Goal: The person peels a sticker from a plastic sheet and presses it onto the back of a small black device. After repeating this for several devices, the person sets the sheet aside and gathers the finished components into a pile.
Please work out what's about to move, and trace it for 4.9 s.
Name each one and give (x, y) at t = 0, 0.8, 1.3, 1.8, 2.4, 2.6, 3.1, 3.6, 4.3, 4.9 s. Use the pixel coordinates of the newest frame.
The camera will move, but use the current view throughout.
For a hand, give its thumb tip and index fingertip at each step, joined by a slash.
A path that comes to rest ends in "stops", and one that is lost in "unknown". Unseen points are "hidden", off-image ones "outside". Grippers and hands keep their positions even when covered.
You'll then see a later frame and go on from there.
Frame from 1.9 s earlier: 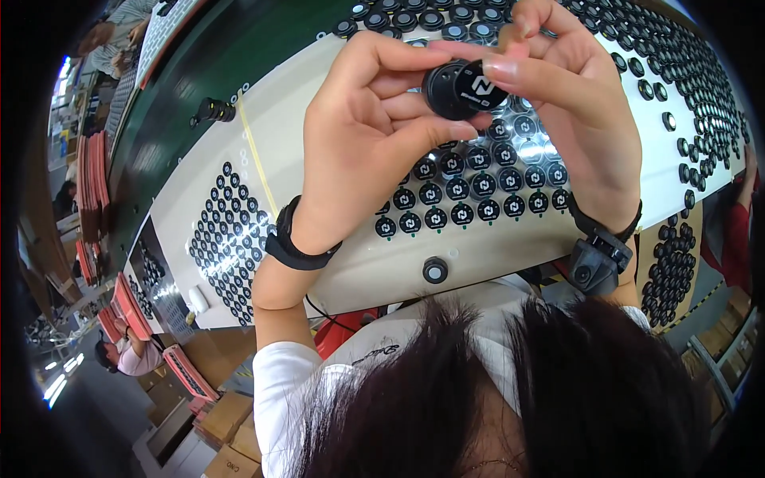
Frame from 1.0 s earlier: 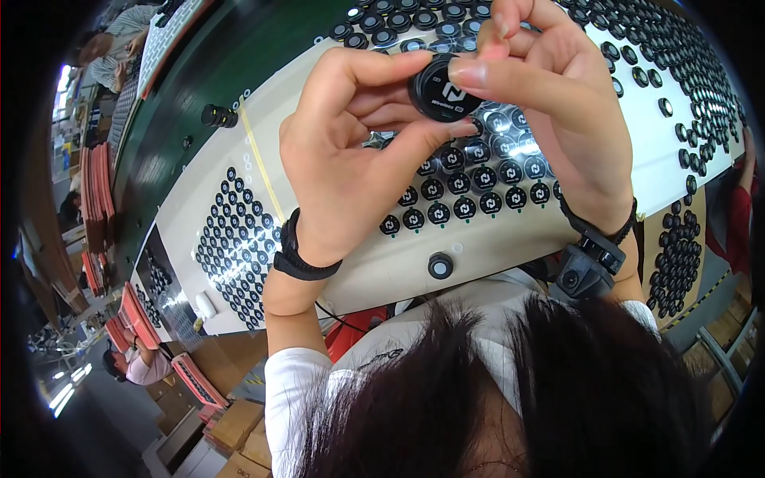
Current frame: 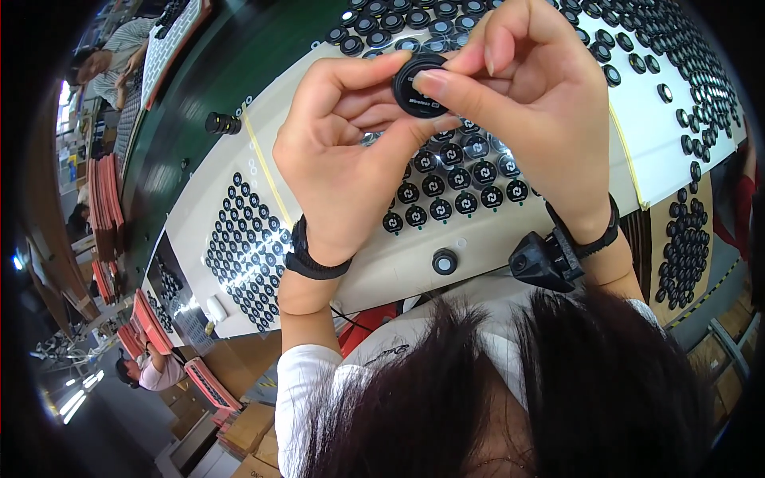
small round black device: (423, 86) (435, 79) (456, 31) (478, 76) (268, 31) (265, 32) (251, 40) stops
round black logo sticker: (426, 90) (440, 92) (442, 59) hidden hidden hidden hidden hidden hidden hidden
left hand: (434, 115)/(396, 57) (439, 126)/(419, 43) (446, 75)/(437, 24) (458, 81)/(463, 30) (278, 32)/(274, 27) (301, 34)/(287, 25) (513, 94)/(513, 50) (521, 102)/(518, 54) (393, 43)/(403, 10) (345, 48)/(349, 31)
right hand: (435, 84)/(485, 57) (553, 0)/(590, 5) (530, 51)/(524, 14) (491, 107)/(465, 29) (547, 39)/(535, 20) (549, 52)/(536, 39) (540, 71)/(531, 62) (543, 75)/(542, 65) (546, 73)/(550, 62) (532, 70)/(527, 55)

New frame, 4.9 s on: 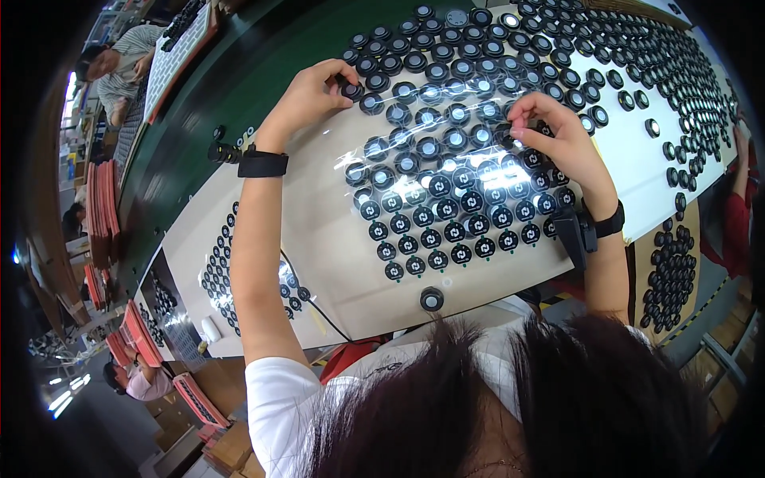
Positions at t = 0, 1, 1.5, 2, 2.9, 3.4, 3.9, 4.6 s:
small round black device: (351, 90) (364, 148) (394, 194) (394, 212) (410, 209) (417, 213) (414, 222) (420, 226)
round black logo sticker: (507, 134) (497, 129) (434, 198) (396, 228) (413, 237) (416, 236) (416, 228) (463, 200)
left hand: (346, 102)/(351, 85) (366, 147)/(378, 125) (402, 219)/(402, 161) (405, 229)/(404, 173) (415, 226)/(414, 170) (407, 234)/(415, 178) (428, 242)/(425, 188) (424, 242)/(425, 189)
right hand: (518, 137)/(515, 122) (514, 126)/(511, 107) (461, 183)/(468, 160) (421, 213)/(444, 183) (430, 225)/(462, 197) (434, 224)/(461, 197) (437, 213)/(468, 190) (478, 190)/(515, 159)

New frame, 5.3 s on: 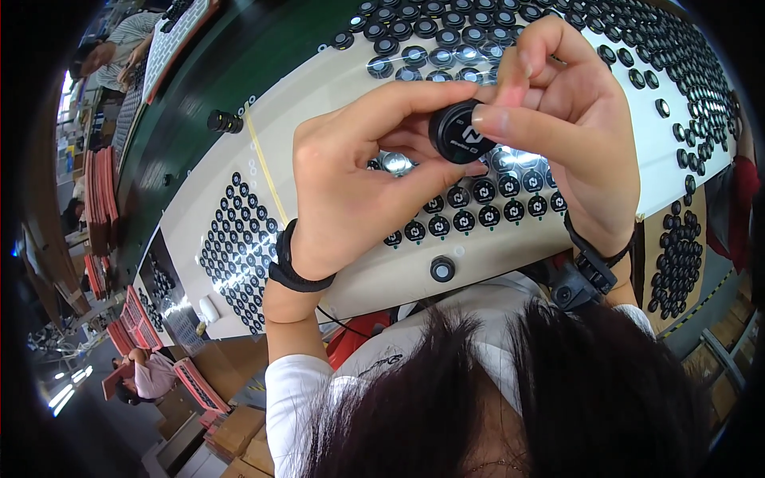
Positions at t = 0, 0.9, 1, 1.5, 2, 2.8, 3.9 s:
small round black device: (459, 131) (450, 107) (454, 111) (454, 106) (447, 106) (441, 128) hidden
round black logo sticker: (471, 135) (460, 111) (461, 114) (464, 108) (463, 106) (467, 141) (472, 155)
left hand: (453, 165)/(463, 90) (459, 138)/(439, 67) (457, 139)/(440, 68) (459, 142)/(447, 68) (448, 141)/(438, 64) (438, 166)/(431, 77) unknown
right hand: (488, 124)/(523, 70) (476, 101)/(513, 84) (476, 96)/(518, 85) (466, 86)/(510, 79) (453, 75)/(498, 52) (483, 108)/(510, 49) (478, 127)/(509, 60)

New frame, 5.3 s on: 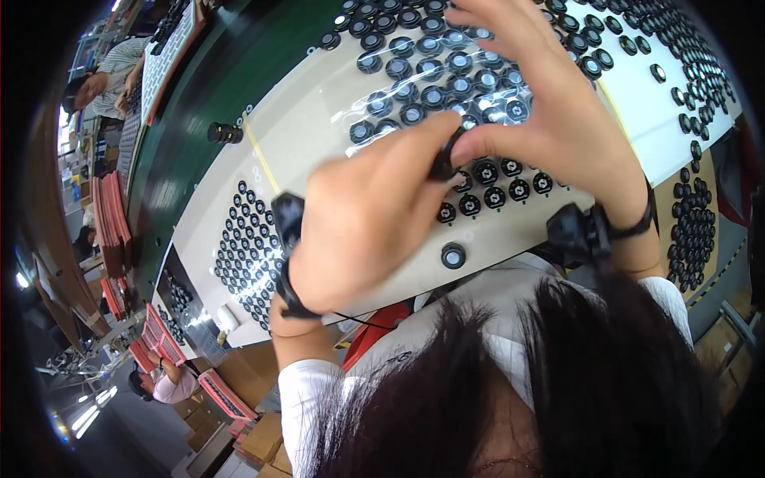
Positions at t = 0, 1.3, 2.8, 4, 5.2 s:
small round black device: (447, 155) (246, 85) hidden hidden hidden
small round black device: hidden (344, 34) (298, 50) (310, 138) (162, 261)
round black logo sticker: hidden (561, 86) (493, 57) (282, 163) hidden
left hand: (426, 167)/(433, 108) (523, 86)/(529, 54) (310, 56)/(303, 39) (303, 179)/(265, 133) (251, 136)/(244, 126)
right hand: (449, 100)/outside (567, 88)/(561, 69) (507, 48)/(507, 9) (271, 147)/(287, 99) (549, 160)/(575, 83)

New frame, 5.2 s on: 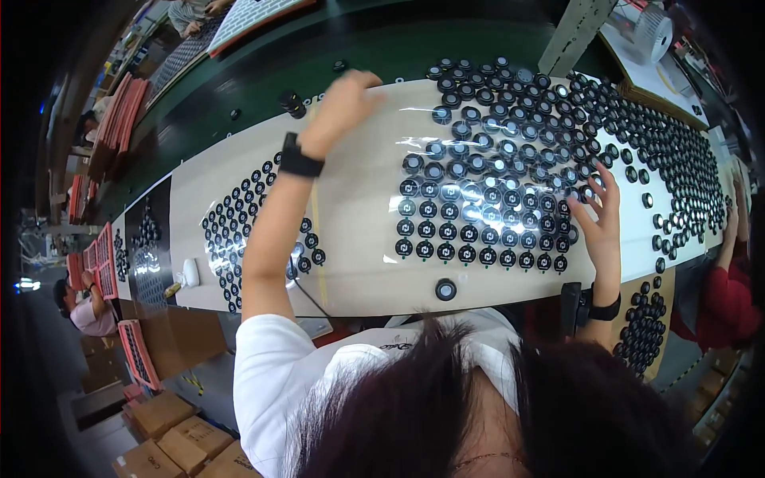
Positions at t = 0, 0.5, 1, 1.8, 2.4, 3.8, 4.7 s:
small round black device: (445, 289) (445, 289) (337, 190) (303, 67) (303, 67) hidden hidden
clear plastic sticker sheet: (480, 197) (480, 197) (480, 197) (485, 204) (247, 85) (219, 116) (216, 118)
bunch of round black devices: (490, 137) (490, 137) (490, 137) (490, 137) (468, 146) (399, 154) (399, 154)
left hand: (378, 99)/(374, 89) (436, 314)/(443, 289) (346, 210)/(342, 194) (399, 168)/(401, 150) (227, 161)/(221, 150) (200, 181)/(194, 171) (216, 180)/(204, 167)
right hand: (571, 201)/(597, 164) (562, 202)/(577, 172) (563, 206)/(577, 168) (545, 146)/(553, 110) (486, 158)/(488, 112) (382, 81)/(382, 57) (391, 85)/(394, 73)

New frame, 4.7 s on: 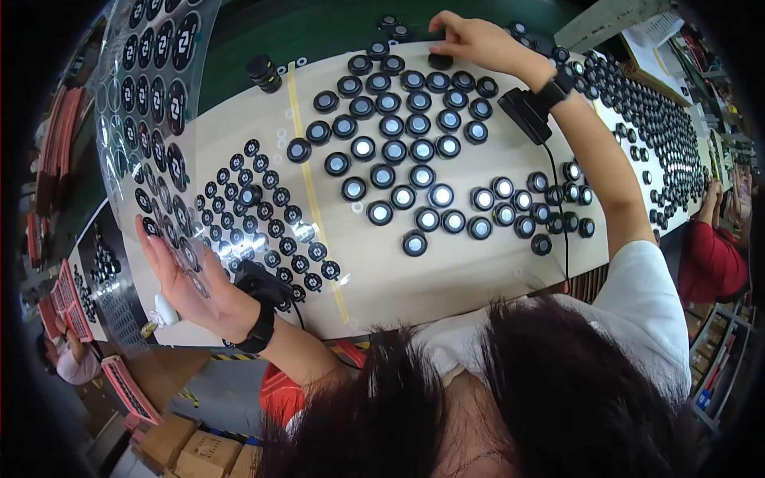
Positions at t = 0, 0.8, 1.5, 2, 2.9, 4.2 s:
clear plastic sticker sheet: (149, 119) (234, 112) outside outside outside (450, 16)
bunch of round black devices: (514, 209) (538, 208) (688, 178) (668, 188) (592, 154) (592, 154)
bunch of round black devices: hidden hidden (687, 140) (687, 140) (687, 140) (660, 141)
left hand: (173, 242)/(144, 221) (193, 254)/(171, 225) (207, 236)/(151, 191) (228, 181)/(207, 155) (211, 188)/(181, 159) (272, 165)/(245, 145)
right hand: (438, 49)/(437, 33) (530, 261)/(551, 193) (671, 172)/(692, 163) (672, 177)/(682, 171) (644, 124)/(663, 102) (659, 140)/(665, 127)

